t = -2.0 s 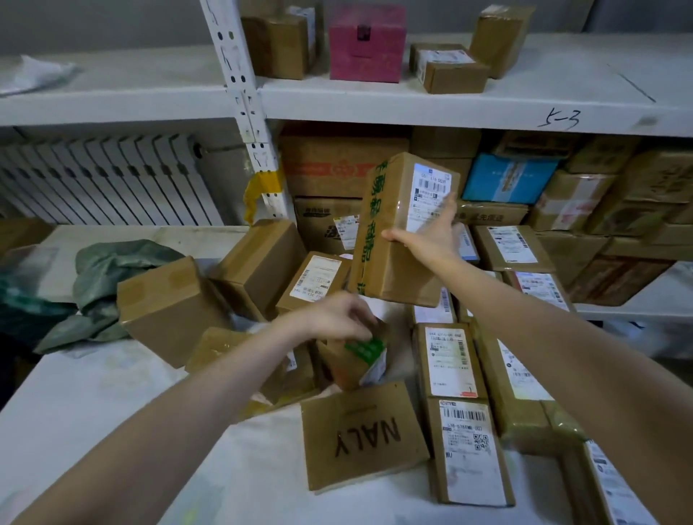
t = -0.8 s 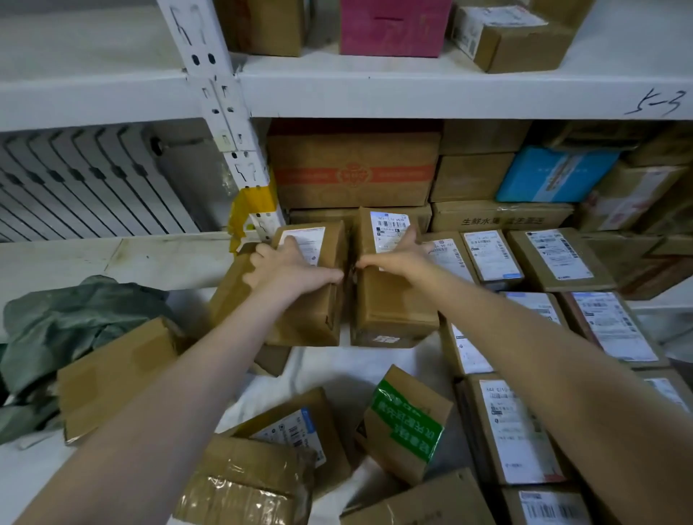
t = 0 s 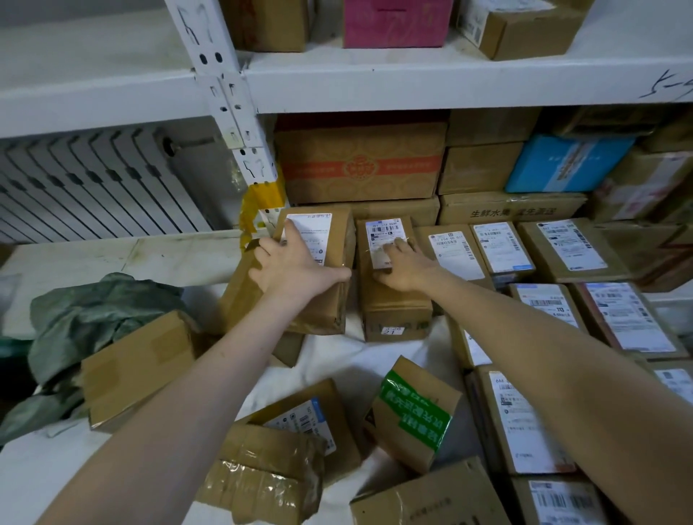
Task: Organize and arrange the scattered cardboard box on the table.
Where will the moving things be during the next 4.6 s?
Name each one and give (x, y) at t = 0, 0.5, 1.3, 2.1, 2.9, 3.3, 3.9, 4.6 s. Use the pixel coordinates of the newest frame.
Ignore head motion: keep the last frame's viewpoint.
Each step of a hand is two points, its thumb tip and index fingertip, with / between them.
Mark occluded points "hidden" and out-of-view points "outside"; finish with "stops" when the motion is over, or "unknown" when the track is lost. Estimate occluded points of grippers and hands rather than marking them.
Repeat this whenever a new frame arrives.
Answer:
long cardboard box with green-lettered tape: (392, 276) (388, 261) stops
medium cardboard box with white label: (314, 265) (375, 247) (505, 359) (461, 393) (437, 392) (442, 387) (452, 434) (452, 434)
cardboard box with bright green tape: (412, 413) (412, 413) (370, 356) (335, 347) (352, 348) (367, 360) (437, 460) (509, 410)
left hand: (349, 268)/(284, 219) (392, 230)/(316, 215) (402, 360)/(312, 336) (366, 349)/(266, 325) (380, 348)/(297, 313) (393, 360)/(315, 316) (445, 469)/(396, 368) outside/(430, 473)
right hand: (372, 275)/(387, 245) (372, 279)/(396, 242) (525, 362)/(518, 356) (481, 394)/(488, 385) (453, 395)/(445, 351) (449, 434)/(432, 384) (497, 483)/(452, 406) (564, 418)/(528, 415)

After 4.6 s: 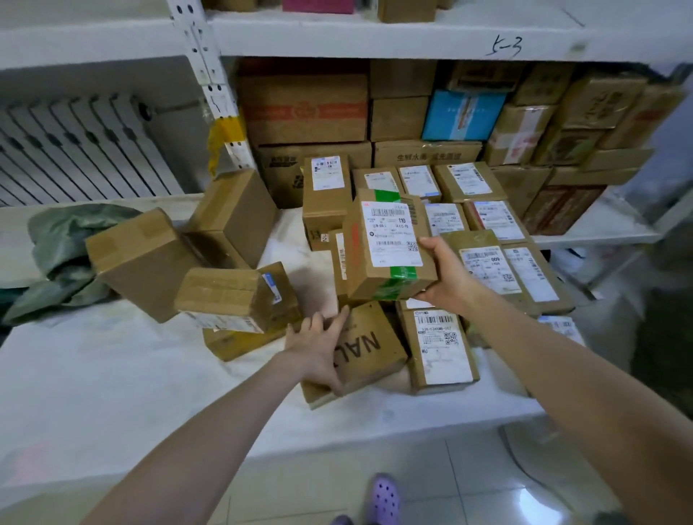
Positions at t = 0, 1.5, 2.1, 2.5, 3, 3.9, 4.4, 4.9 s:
cardboard box with bright green tape: (389, 247) (416, 260) (360, 223) (306, 187) (321, 238) (311, 261) stops
cardboard box printed NALY: (352, 351) (372, 357) (378, 334) stops
large cardboard box with white label: (231, 218) (231, 218) (231, 218) (230, 210) (236, 218) (253, 187) (283, 159) (248, 165)
left hand: (349, 389)/(343, 303) (361, 370)/(351, 366) (303, 255)/(311, 247) (249, 220)/(233, 207) (250, 211)/(207, 198) (236, 157)/(232, 173) (242, 154)/(249, 173) (244, 130)/(223, 149)
right hand: (417, 242)/(399, 248) (452, 257)/(429, 263) (384, 217)/(374, 227) (328, 179)/(317, 194) (327, 214)/(336, 232) (301, 185)/(301, 185) (278, 135)/(286, 148) (241, 165)/(262, 128)

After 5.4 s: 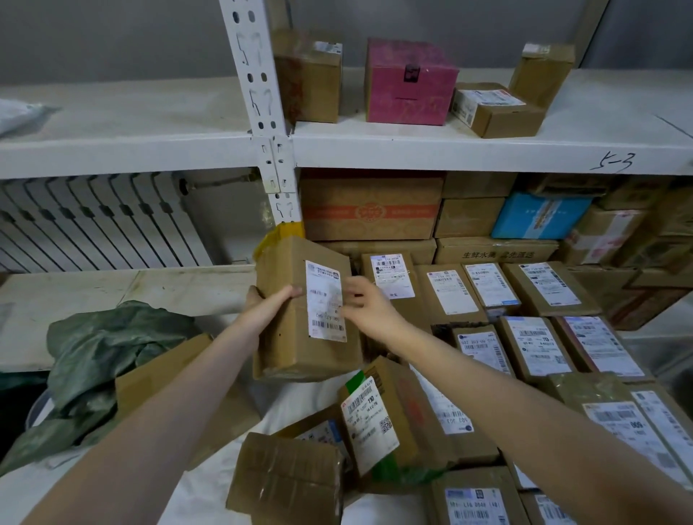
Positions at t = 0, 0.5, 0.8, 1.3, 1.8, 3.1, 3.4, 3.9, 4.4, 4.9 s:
large cardboard box with white label: (306, 308) (322, 317) (335, 325) (334, 327) (319, 329) (313, 283) (335, 292) (312, 309) (308, 319) (322, 329)
left hand: (303, 285)/(273, 289) (299, 298)/(302, 307) (312, 304)/(310, 308) (314, 324)/(302, 310) (316, 326)/(287, 333) (291, 335)/(352, 254) (257, 311)/(349, 271) (272, 293)/(269, 310) (297, 362)/(285, 345) (294, 349)/(292, 327)
right hand: (333, 311)/(341, 281) (333, 331)/(347, 299) (349, 343)/(347, 298) (346, 341)/(340, 325) (347, 333)/(346, 333) (349, 296)/(350, 221) (362, 312)/(344, 238) (318, 292)/(343, 305) (315, 322)/(322, 308) (336, 344)/(333, 341)

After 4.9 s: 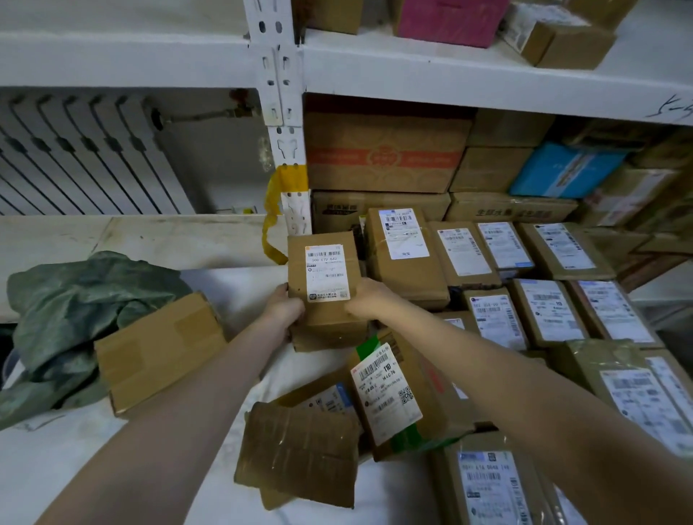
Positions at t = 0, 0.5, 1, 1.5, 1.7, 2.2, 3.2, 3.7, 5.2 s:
cardboard box with bright green tape: (406, 392) (406, 392) (406, 392) (409, 401) (404, 399) (408, 384) (447, 374) (378, 378) (392, 368)
small cardboard box with glossy tape: (298, 452) (298, 452) (298, 452) (299, 447) (304, 450) (265, 472) (151, 520) stops
cardboard box with yellow tape and blue-marked label: (326, 404) (326, 404) (326, 404) (326, 404) (326, 404) (326, 404) (313, 447) (273, 455) (289, 477)
left hand: (299, 310)/(295, 286) (301, 304)/(303, 278) (314, 304)/(292, 279) (334, 451)/(346, 360) (310, 513)/(342, 375) (290, 471)/(274, 440) (316, 496)/(295, 384) (302, 477)/(223, 421) (317, 497)/(226, 437)
right hand: (346, 306)/(341, 302) (352, 308)/(349, 293) (358, 323)/(362, 288) (372, 372)/(371, 312) (365, 392)/(398, 326) (366, 461)/(399, 349) (408, 411)/(495, 328) (342, 423)/(414, 356) (295, 448)/(340, 392)

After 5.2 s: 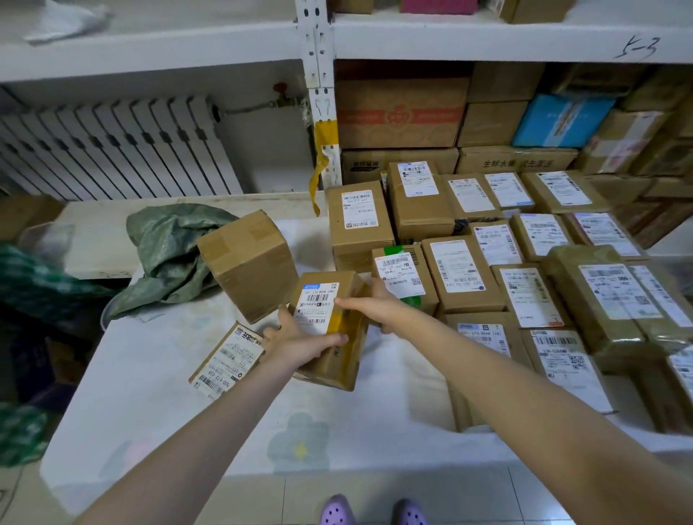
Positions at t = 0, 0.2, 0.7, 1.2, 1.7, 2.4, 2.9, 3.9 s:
cardboard box with yellow tape and blue-marked label: (326, 328) (317, 323) (349, 296) stops
tall brown cardboard box with blue-marked label: (248, 264) (248, 264) (248, 264) (251, 264) (260, 265) (250, 234) (334, 304) (427, 378)
left hand: (346, 334)/(281, 305) (338, 329)/(274, 309) (367, 286)/(333, 273) (289, 246)/(264, 204) (275, 277)/(222, 208) (220, 203)/(215, 229) (250, 234)/(270, 273) (397, 376)/(406, 360)
right hand: (330, 299)/(362, 282) (327, 296)/(344, 281) (381, 291)/(380, 275) (367, 313)/(355, 297) (354, 299)/(345, 287) (269, 312)/(290, 200) (365, 357)/(376, 260) (433, 394)/(428, 337)

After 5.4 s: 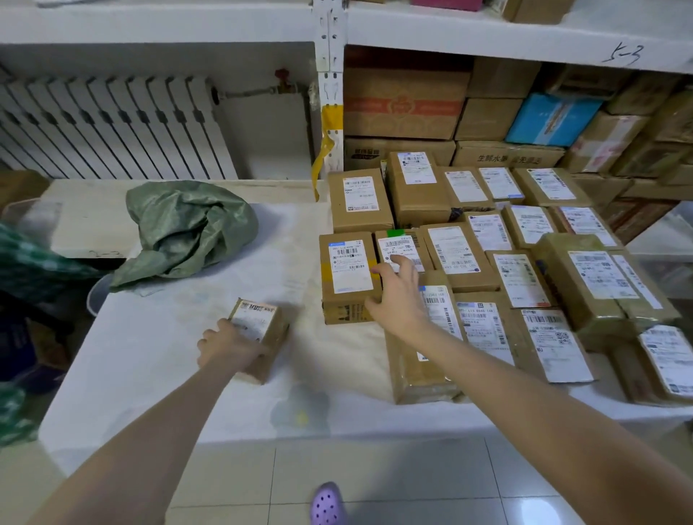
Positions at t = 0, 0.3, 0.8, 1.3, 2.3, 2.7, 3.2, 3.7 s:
small cardboard box with glossy tape: (254, 337) (294, 301) (364, 297) (337, 376) (365, 344) stops
cardboard box with yellow tape and blue-marked label: (350, 276) (350, 276) (350, 276) (350, 276) (349, 271) (351, 270) (363, 265) (385, 279)
left hand: (270, 349)/(226, 332) (313, 310)/(269, 302) (360, 314)/(343, 304) (345, 357)/(347, 374) (329, 279)/(324, 269) (330, 282)/(320, 270) (380, 277)/(376, 263) (443, 392)/(431, 332)
right hand: (369, 299)/(373, 267) (344, 296)/(340, 279) (375, 294)/(394, 277) (419, 292)/(410, 283) (392, 281)/(386, 264) (397, 286)/(394, 266) (437, 288)/(429, 270) (519, 384)/(490, 334)

